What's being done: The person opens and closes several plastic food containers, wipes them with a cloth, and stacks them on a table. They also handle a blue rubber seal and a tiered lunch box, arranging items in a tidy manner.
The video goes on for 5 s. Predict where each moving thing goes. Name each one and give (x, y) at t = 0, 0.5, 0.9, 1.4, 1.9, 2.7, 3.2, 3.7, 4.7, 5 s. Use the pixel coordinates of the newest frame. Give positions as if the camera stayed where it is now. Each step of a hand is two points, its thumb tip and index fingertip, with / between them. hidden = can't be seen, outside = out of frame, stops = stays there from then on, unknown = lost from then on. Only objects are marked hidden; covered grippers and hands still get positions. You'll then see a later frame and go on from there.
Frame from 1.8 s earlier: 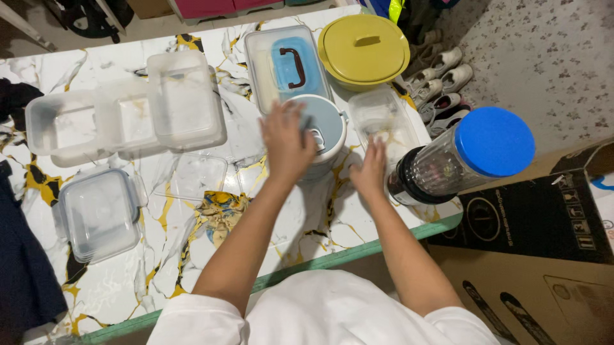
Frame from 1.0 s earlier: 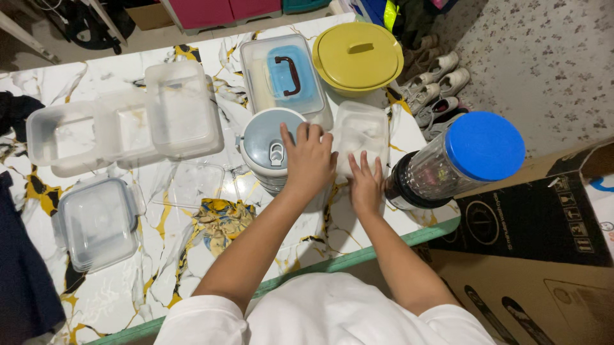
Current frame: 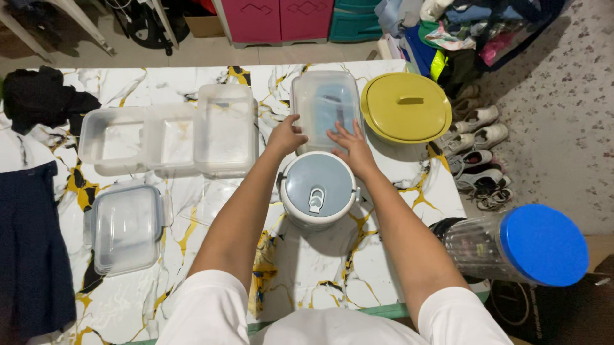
blue-grey tiered lunch box: (318, 190) (318, 190) (344, 205) (397, 186) (398, 152) stops
blender with blue lid: (504, 247) (504, 247) (504, 247) (504, 247) (504, 247) (511, 241) (517, 185) (499, 139) (489, 132) (489, 130)
left hand: (305, 139)/(296, 116) (305, 140)/(291, 127) (334, 190)/(320, 174) (386, 190)/(362, 169) (393, 147)/(364, 133) (436, 233)/(437, 213) (452, 214)/(450, 190) (451, 177)/(464, 157) (431, 170)/(427, 135) (427, 173)/(420, 134)
right hand: (334, 153)/(328, 132) (342, 147)/(336, 127) (399, 187)/(388, 179) (403, 200)/(438, 202) (411, 178)/(427, 169) (430, 261)/(493, 278) (450, 209)/(511, 212) (445, 179)/(493, 166) (431, 178)/(477, 172) (428, 182)/(468, 170)

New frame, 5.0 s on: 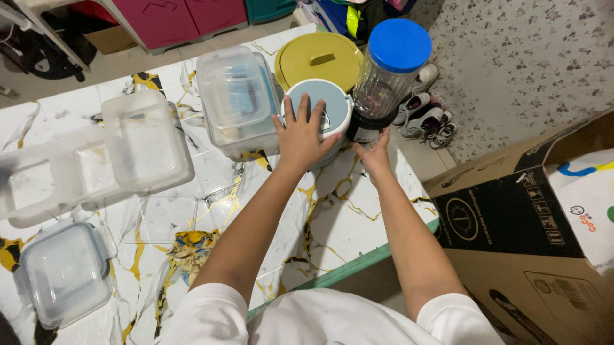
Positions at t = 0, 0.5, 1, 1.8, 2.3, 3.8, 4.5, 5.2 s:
blender with blue lid: (386, 80) (385, 81) (379, 93) stops
translucent box with blue handle panel: (241, 107) (241, 107) (239, 111) (243, 106) (244, 105) (228, 113) stops
left hand: (338, 138)/(321, 101) (335, 129)/(314, 100) (239, 155)/(227, 138) (229, 149)/(214, 137) (232, 147)/(216, 132) (175, 193)/(187, 202) (119, 269)/(109, 257) (161, 219)/(156, 202)
right hand: (354, 145)/(389, 123) (354, 147)/(378, 133) (267, 171)/(262, 150) (255, 168)/(259, 135) (255, 164)/(262, 131) (180, 223)/(169, 190) (124, 271)/(117, 253) (171, 201)/(166, 169)

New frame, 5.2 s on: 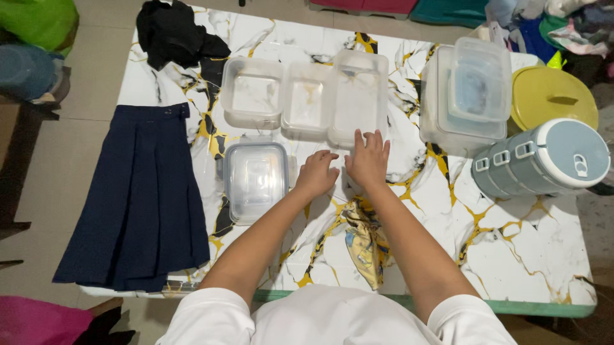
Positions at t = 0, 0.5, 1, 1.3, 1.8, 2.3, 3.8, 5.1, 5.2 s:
large clear rectangular container: (359, 99) (368, 109) (371, 121) (370, 128) (374, 125) (372, 122) (371, 169) (405, 169) (398, 176)
small clear rectangular tub: (308, 99) (308, 99) (323, 103) (323, 111) (323, 117) (299, 109) (306, 120) stops
yellow patterned cloth: (363, 240) (363, 240) (363, 240) (363, 240) (363, 240) (363, 240) (395, 183) (407, 155) (394, 169)
left hand: (336, 173)/(335, 156) (350, 159)/(336, 140) (337, 141)/(304, 126) (330, 145)/(334, 134) (334, 151)/(336, 141) (309, 143)/(313, 126) (340, 180)/(327, 165) (365, 175)/(363, 156) (356, 172)/(354, 154)
right hand: (347, 161)/(360, 131) (361, 169)/(380, 137) (364, 186)/(375, 151) (343, 169)/(352, 133) (339, 164)/(377, 127) (343, 162)/(377, 126) (391, 201)/(388, 179) (406, 148)/(419, 132) (392, 161)/(405, 145)

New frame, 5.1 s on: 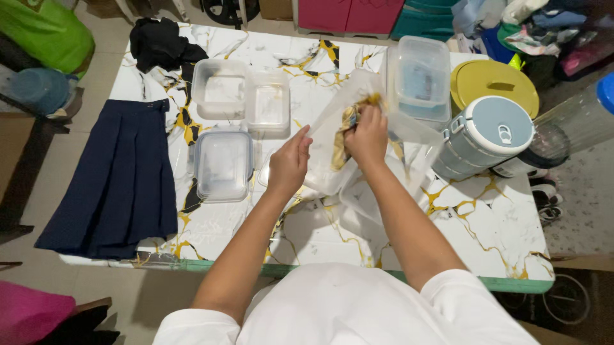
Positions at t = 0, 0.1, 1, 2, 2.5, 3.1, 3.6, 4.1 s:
large clear rectangular container: (343, 134) (341, 143) (340, 118) (359, 113) (346, 163) (349, 115) (340, 80) (345, 102)
yellow patterned cloth: (349, 127) (344, 143) (386, 134) (340, 128) (365, 166) (359, 109) (309, 134) (312, 158)
left hand: (311, 141)/(310, 127) (306, 141)/(305, 129) (284, 142)/(290, 117) (311, 169)/(308, 131) (306, 97)/(300, 114) (298, 109)/(309, 126) (272, 120)/(288, 123) (287, 131)/(293, 131)
right hand: (354, 125)/(361, 109) (345, 139)/(355, 124) (369, 151)/(385, 131) (335, 118)/(362, 96) (367, 173)/(363, 142) (338, 128)/(358, 111) (305, 159)/(307, 140) (305, 177)/(315, 160)

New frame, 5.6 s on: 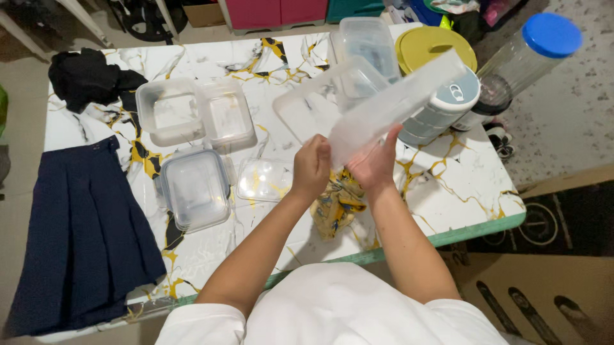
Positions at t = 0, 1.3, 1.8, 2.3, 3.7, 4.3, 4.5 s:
small clear lidded container: (368, 48) (368, 48) (368, 48) hidden hidden hidden (357, 55)
large clear rectangular container: (384, 107) (371, 82) (364, 85) (371, 78) (374, 33) (383, 33) (382, 30)
left hand: (325, 142)/(326, 149) (350, 125)/(325, 96) (325, 111)/(322, 106) (361, 140)/(321, 94) (351, 62)/(329, 46) (346, 71)/(334, 81) (344, 66)/(337, 77)
right hand: (404, 126)/(357, 111) (384, 105)/(392, 86) (397, 99)/(390, 86) (408, 93)/(394, 80) (392, 45)/(399, 36) (394, 38)/(387, 50) (393, 34)/(387, 46)

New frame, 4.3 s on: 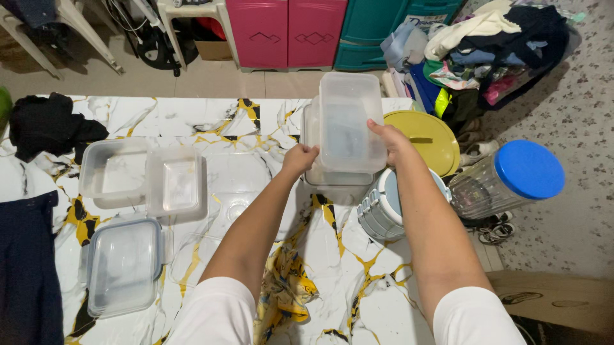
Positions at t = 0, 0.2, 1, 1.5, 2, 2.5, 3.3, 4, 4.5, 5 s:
small clear lidded container: hidden (331, 134) (332, 107) (337, 115) (338, 116) (339, 117) (339, 125) stops
large clear rectangular container: (351, 123) (350, 119) (338, 143) (335, 148) stops
clear square snap-lock container: (124, 267) (124, 267) (124, 267) (124, 267) (124, 267) (124, 267) (124, 267) (124, 267) (124, 267) (170, 272)
left hand: (319, 147)/(308, 154) (317, 143)/(310, 152) (311, 127)/(306, 136) (312, 128)/(301, 133) (339, 164)/(302, 139) (320, 143)/(306, 130) (276, 193)/(285, 190) (230, 266)/(235, 270) (181, 281)/(168, 263) (157, 273)/(137, 264)
right hand: (370, 122)/(364, 130) (369, 117)/(364, 126) (378, 112)/(372, 115) (368, 118)/(363, 125) (376, 110)/(363, 119) (376, 109)/(365, 115) (271, 209)/(271, 192) (230, 267)/(243, 270) (191, 276)/(192, 263) (177, 276)/(193, 246)

